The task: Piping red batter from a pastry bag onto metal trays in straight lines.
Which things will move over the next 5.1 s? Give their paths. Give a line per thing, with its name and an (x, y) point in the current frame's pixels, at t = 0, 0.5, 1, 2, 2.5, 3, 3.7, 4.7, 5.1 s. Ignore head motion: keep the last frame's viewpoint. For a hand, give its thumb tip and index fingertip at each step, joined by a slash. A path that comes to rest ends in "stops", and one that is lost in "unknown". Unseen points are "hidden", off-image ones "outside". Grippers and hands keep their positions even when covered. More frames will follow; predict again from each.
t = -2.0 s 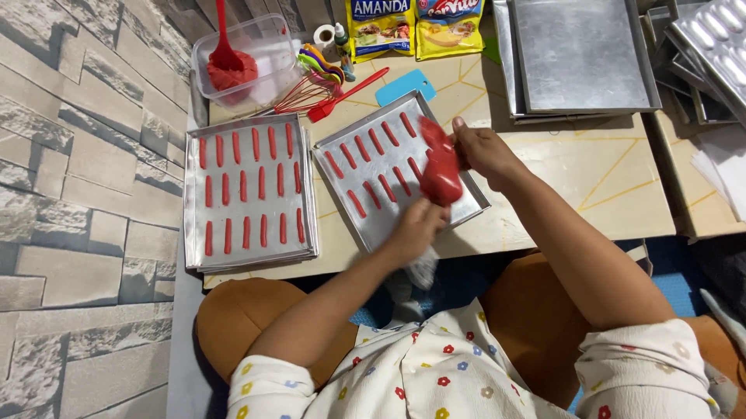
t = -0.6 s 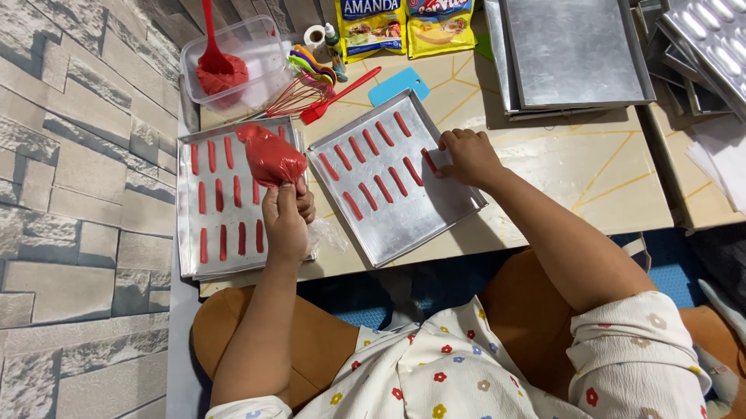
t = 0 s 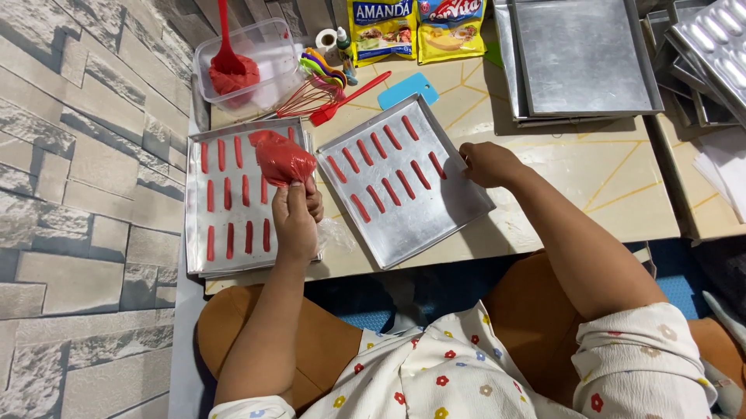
piping bag of red batter: (286, 162) (287, 162) (288, 163) (287, 164) (292, 163) (292, 163) (298, 165) (302, 166) (306, 170)
metal tray partly filled with batter lines: (404, 179) (438, 198) (431, 198) (428, 190) (414, 187) (412, 184) (423, 177) stops
left hand: (302, 182)/(312, 192) (302, 181)/(314, 192) (301, 180)/(314, 191) (297, 179)/(311, 190) (302, 181)/(316, 193) (305, 180)/(319, 190) (308, 182)/(323, 191) (311, 180)/(326, 190) (315, 182)/(330, 193)
right hand: (465, 175)/(465, 162) (461, 137)/(451, 128) (500, 171)/(508, 181) (487, 144)/(494, 112) (484, 154)/(493, 134) (467, 156)/(473, 131) (469, 149)/(469, 146) (478, 148)/(474, 130) (481, 144)/(471, 132)

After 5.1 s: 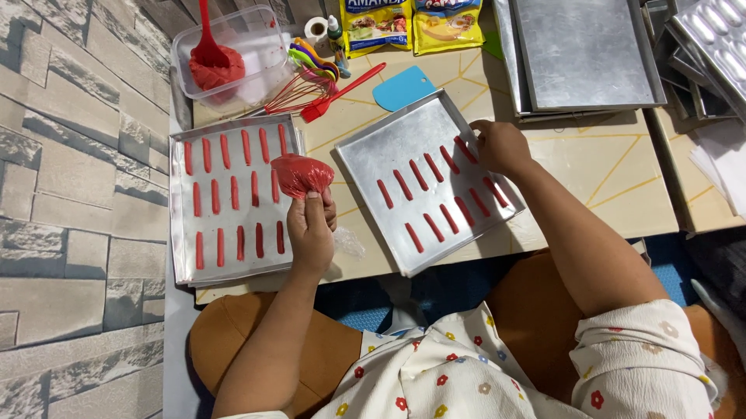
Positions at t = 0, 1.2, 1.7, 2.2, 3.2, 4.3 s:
piping bag of red batter: (305, 178) (410, 198) (412, 200) (410, 204) (418, 211) (414, 225)
metal tray partly filled with batter lines: (427, 180) (443, 193) stops
left hand: (315, 191)/(331, 202) (420, 232)/(417, 260) (414, 233)/(421, 248) (412, 240)/(419, 260) (414, 240)/(417, 261) (427, 246)/(436, 259)
right hand: (484, 143)/(474, 129) (393, 218)/(394, 194) (396, 216)/(396, 201) (394, 196)/(395, 199) (402, 177)/(397, 191) (383, 193)/(386, 210)

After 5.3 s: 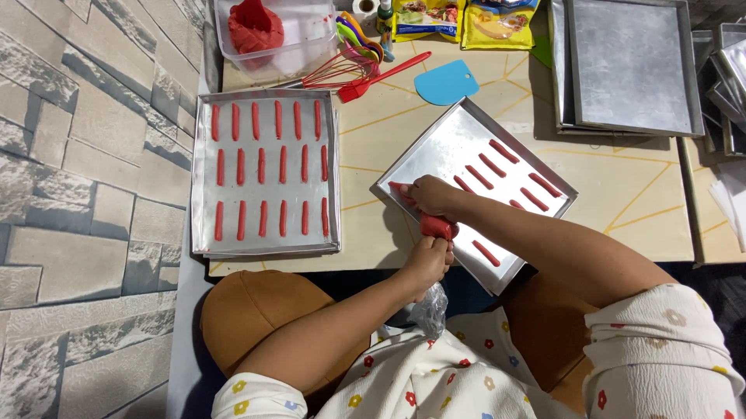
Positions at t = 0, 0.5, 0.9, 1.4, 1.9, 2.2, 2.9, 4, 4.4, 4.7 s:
piping bag of red batter: (432, 222) (436, 226) (440, 232) (448, 238) (450, 241) (455, 242) (448, 210) (454, 203) stops
left hand: (443, 244)/(450, 245) (446, 246)/(455, 245) (453, 254)/(462, 252) (461, 259)/(468, 268) (465, 261)/(473, 270) (470, 264)/(475, 278) (455, 245)/(457, 269) (452, 241)/(454, 262) stops
right hand: (404, 188)/(409, 200) (411, 192)/(414, 203) (415, 197)/(418, 207) (425, 203)/(426, 207) (427, 206)/(428, 210) (433, 208)/(434, 215) (430, 217)/(431, 197) (450, 176)/(437, 189) stops

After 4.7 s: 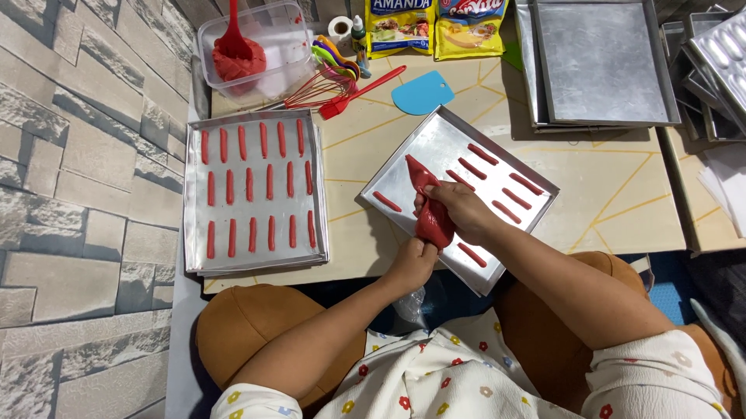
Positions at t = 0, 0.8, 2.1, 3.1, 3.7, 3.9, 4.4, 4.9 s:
piping bag of red batter: (431, 209) (447, 215) (432, 213) (438, 222) (444, 229) (447, 231) (450, 234) (461, 236)
left hand: (435, 244)/(436, 267) (449, 247)/(446, 271) (445, 238)/(452, 238) (451, 245)/(457, 247) (456, 250)/(462, 253) (457, 254)/(464, 257) (459, 259)/(467, 262) (473, 261)/(480, 271)
right hand: (420, 185)/(418, 197) (432, 173)/(426, 186) (404, 181)/(414, 193) (415, 188)/(420, 198) (420, 195)/(425, 201) (425, 196)/(427, 200) (429, 201)/(432, 204) (433, 197)/(431, 212)

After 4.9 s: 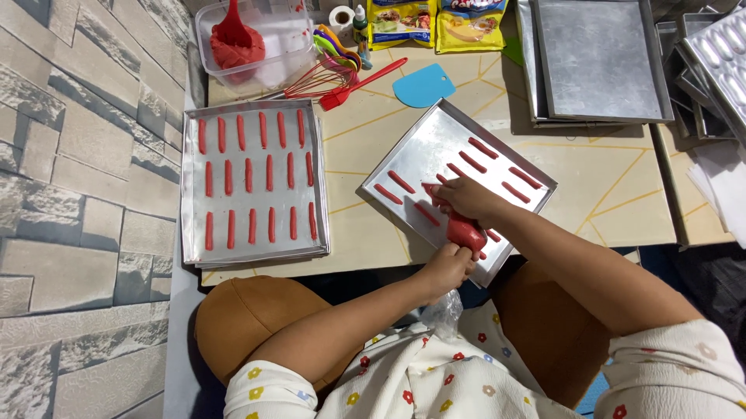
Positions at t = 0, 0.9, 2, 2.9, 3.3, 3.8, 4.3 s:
piping bag of red batter: (462, 228) (443, 196) (448, 193) (459, 191) (457, 194) (441, 191) (443, 194)
left hand: (474, 253)/(481, 263) (448, 230)/(456, 244) (453, 228)/(453, 244) (464, 223)/(465, 237) (463, 218)/(473, 224) (453, 213)/(459, 211) (455, 215)/(458, 212)
right hand: (434, 189)/(432, 204) (428, 181)/(430, 189) (443, 164)/(439, 175) (444, 145)/(436, 159) (436, 153)/(431, 168) (416, 155)/(422, 172) (420, 158)/(426, 173)

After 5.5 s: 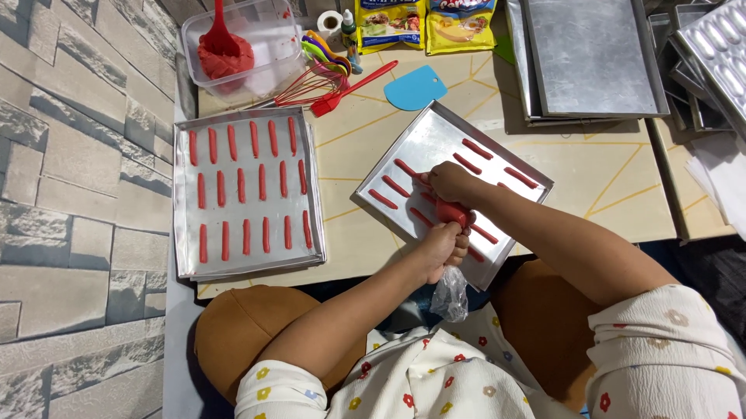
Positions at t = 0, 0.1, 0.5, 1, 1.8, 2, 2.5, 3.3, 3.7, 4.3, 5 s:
piping bag of red batter: (449, 209) (450, 210) (452, 212) (462, 208) (447, 177) (447, 179) (450, 180) (447, 177) (446, 185) (449, 184) (455, 193)
left hand: (462, 233)/(465, 233) (461, 234)/(466, 233) (463, 236)/(469, 235) (471, 239)/(478, 240) (447, 214)/(453, 234) (445, 217)/(454, 235) (449, 217)/(446, 240) (443, 219)/(446, 234) (446, 220)/(449, 237) (449, 221)/(449, 239) (455, 232)/(453, 248)
right hand: (433, 180)/(431, 181) (433, 180)/(431, 181) (437, 198)/(439, 190) (438, 173)/(436, 177) (423, 199)/(429, 179) (423, 198)/(432, 186) (427, 174)/(429, 173) (444, 159)/(428, 159) (444, 161)/(442, 168) (449, 153)/(440, 167) (443, 148)/(434, 160)

